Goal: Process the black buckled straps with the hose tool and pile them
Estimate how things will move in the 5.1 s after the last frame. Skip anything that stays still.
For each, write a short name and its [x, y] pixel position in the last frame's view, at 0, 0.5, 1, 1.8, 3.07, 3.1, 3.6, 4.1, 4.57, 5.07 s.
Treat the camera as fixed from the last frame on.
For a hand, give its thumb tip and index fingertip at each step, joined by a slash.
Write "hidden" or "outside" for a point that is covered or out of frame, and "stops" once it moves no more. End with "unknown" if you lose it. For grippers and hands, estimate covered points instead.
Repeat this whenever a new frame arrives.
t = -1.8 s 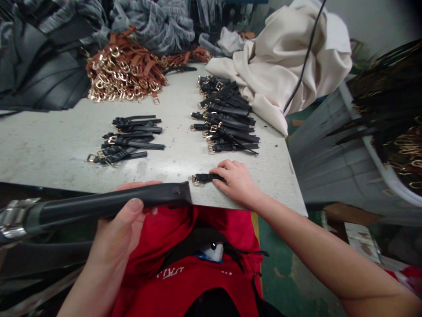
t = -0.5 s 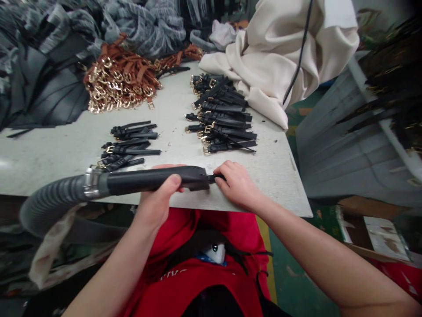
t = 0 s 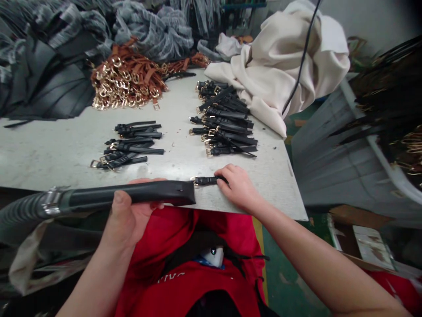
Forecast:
black nozzle with gray ribbed hose: [119, 195] [148, 179] [149, 182] [170, 197] [101, 217] [101, 217] [93, 216] [100, 219] [147, 199] [133, 199]
black strap with gold buckle: [214, 180] [217, 178] [218, 181] [226, 186] [219, 185] [219, 185] [208, 187] [215, 191] [221, 190] [220, 191]
left hand: [125, 190]/[149, 184] [170, 172]/[172, 171] [166, 173]/[171, 172] [190, 195]/[189, 188] [121, 205]/[132, 201] [121, 204]/[132, 201] [111, 204]/[124, 199] [130, 206]/[138, 199] [168, 194]/[170, 188] [145, 188]/[153, 186]
right hand: [219, 179]/[215, 177] [220, 178]/[215, 177] [219, 178]/[215, 176] [225, 188]/[217, 182] [217, 185]/[215, 186] [217, 186]/[215, 186] [208, 191]/[207, 187] [215, 195]/[213, 192] stops

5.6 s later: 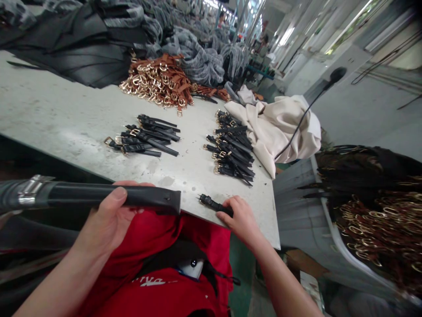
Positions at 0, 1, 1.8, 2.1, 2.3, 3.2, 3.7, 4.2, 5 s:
black nozzle with gray ribbed hose: [109, 196] [88, 205] [78, 206] [83, 209] [67, 212] [142, 171] [145, 173] [110, 179] [137, 185]
black strap with gold buckle: [218, 207] [235, 139] hidden hidden hidden hidden hidden hidden hidden
black strap with gold buckle: [154, 144] [154, 144] [154, 144] [170, 163] [180, 179] [197, 188] [195, 194] stops
left hand: [131, 186]/[137, 186] [105, 194]/[116, 191] [94, 196]/[114, 193] [96, 198]/[111, 195] [86, 199]/[100, 196] [161, 169]/[157, 167] [167, 175]/[162, 171] [146, 178]/[140, 173] [157, 184]/[153, 179]
right hand: [220, 212]/[223, 209] [237, 147]/[233, 144] [195, 170]/[191, 170] [179, 173]/[179, 170] [197, 188]/[193, 184] [198, 193]/[194, 191] stops

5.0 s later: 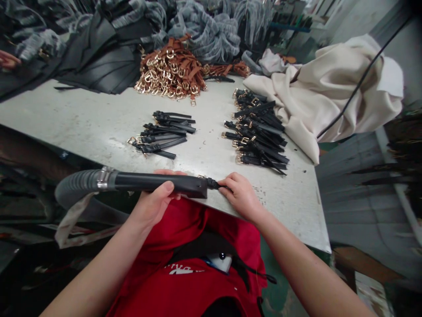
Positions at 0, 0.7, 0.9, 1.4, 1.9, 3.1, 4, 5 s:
black nozzle with gray ribbed hose: [155, 183] [136, 185] [143, 181] [142, 185] [168, 177] [187, 166] [205, 171] [211, 172]
black strap with gold buckle: [217, 185] [221, 185] [226, 184] [228, 188] [238, 191] [248, 193] [261, 199] [266, 203]
left hand: [174, 182]/[170, 176] [162, 186]/[162, 178] [168, 183]/[166, 176] [173, 186]/[170, 178] [196, 181]/[189, 173] [220, 178]/[211, 169] [233, 185]/[223, 175] [233, 184]/[227, 175]
right hand: [221, 188]/[216, 187] [212, 189]/[209, 183] [215, 190]/[212, 185] [215, 190]/[213, 185] [219, 188]/[219, 184] [226, 192]/[225, 188] [236, 199]/[233, 191] [243, 197]/[237, 176]

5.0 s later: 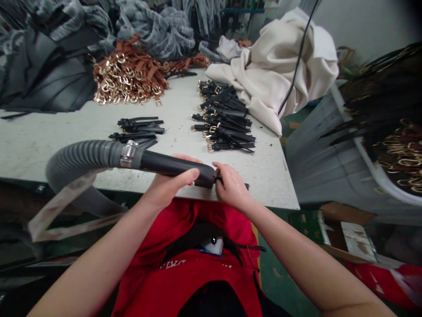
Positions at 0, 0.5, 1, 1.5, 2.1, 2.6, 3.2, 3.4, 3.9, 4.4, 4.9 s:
black nozzle with gray ribbed hose: [170, 166] [123, 191] [167, 164] [173, 170] [92, 213] [97, 208] [159, 181] [156, 178] [166, 178] [101, 207] [95, 213]
left hand: [192, 172]/[189, 165] [140, 186]/[146, 181] [196, 170]/[193, 163] [198, 175]/[195, 167] [121, 200]/[129, 195] [135, 195]/[140, 189] [183, 178]/[181, 174] [187, 177]/[184, 172] [188, 178]/[186, 174] [128, 195]/[135, 190] [127, 200]/[132, 195]
right hand: [219, 182]/[209, 164] [218, 181]/[209, 176] [220, 180]/[213, 169] [220, 179]/[212, 167] [213, 181]/[211, 179] [212, 186]/[210, 183] [218, 183]/[210, 173] [219, 182]/[210, 171] [220, 180]/[212, 174] [210, 184]/[210, 186] [214, 186]/[210, 187]

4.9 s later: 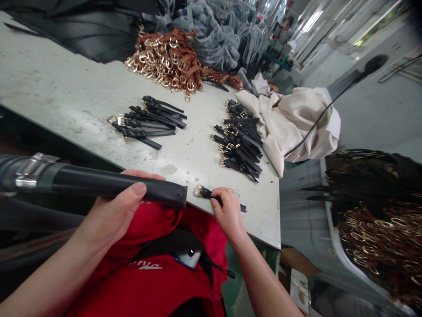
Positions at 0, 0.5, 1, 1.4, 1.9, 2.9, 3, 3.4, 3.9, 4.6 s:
black nozzle with gray ribbed hose: [109, 184] [99, 187] [87, 191] [86, 193] [93, 195] [163, 185] [181, 179] [193, 178] [167, 175] [114, 179]
black strap with gold buckle: [218, 199] [216, 198] [209, 194] [213, 195] [210, 193] [219, 198] [220, 198] [224, 197] [218, 197] [218, 205]
left hand: [147, 183]/[149, 179] [139, 186]/[142, 182] [129, 188]/[133, 183] [128, 188]/[135, 184] [131, 193]/[136, 189] [197, 193]/[191, 182] [207, 188]/[201, 180] [213, 186]/[209, 179] [192, 181]/[188, 174] [140, 180]/[140, 175]

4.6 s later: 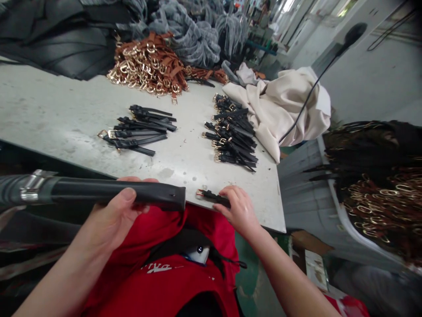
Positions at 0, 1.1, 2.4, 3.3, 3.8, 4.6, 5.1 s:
black nozzle with gray ribbed hose: [111, 191] [169, 190] [182, 175] [166, 184] [130, 191] [199, 178] [122, 196]
black strap with gold buckle: [220, 200] [226, 201] [228, 200] [227, 200] [227, 198] [237, 202] [229, 202]
left hand: [135, 188]/[136, 183] [192, 191]/[183, 186] [207, 183]/[200, 178] [197, 188]/[192, 183] [157, 186]/[154, 184] [225, 186]/[219, 182] [149, 184]/[152, 183]
right hand: [218, 201]/[219, 196] [223, 200]/[220, 198] [227, 201]/[223, 193] [223, 201]/[222, 197] [222, 201]/[221, 192] [231, 202]/[229, 200] [233, 203]/[232, 200]

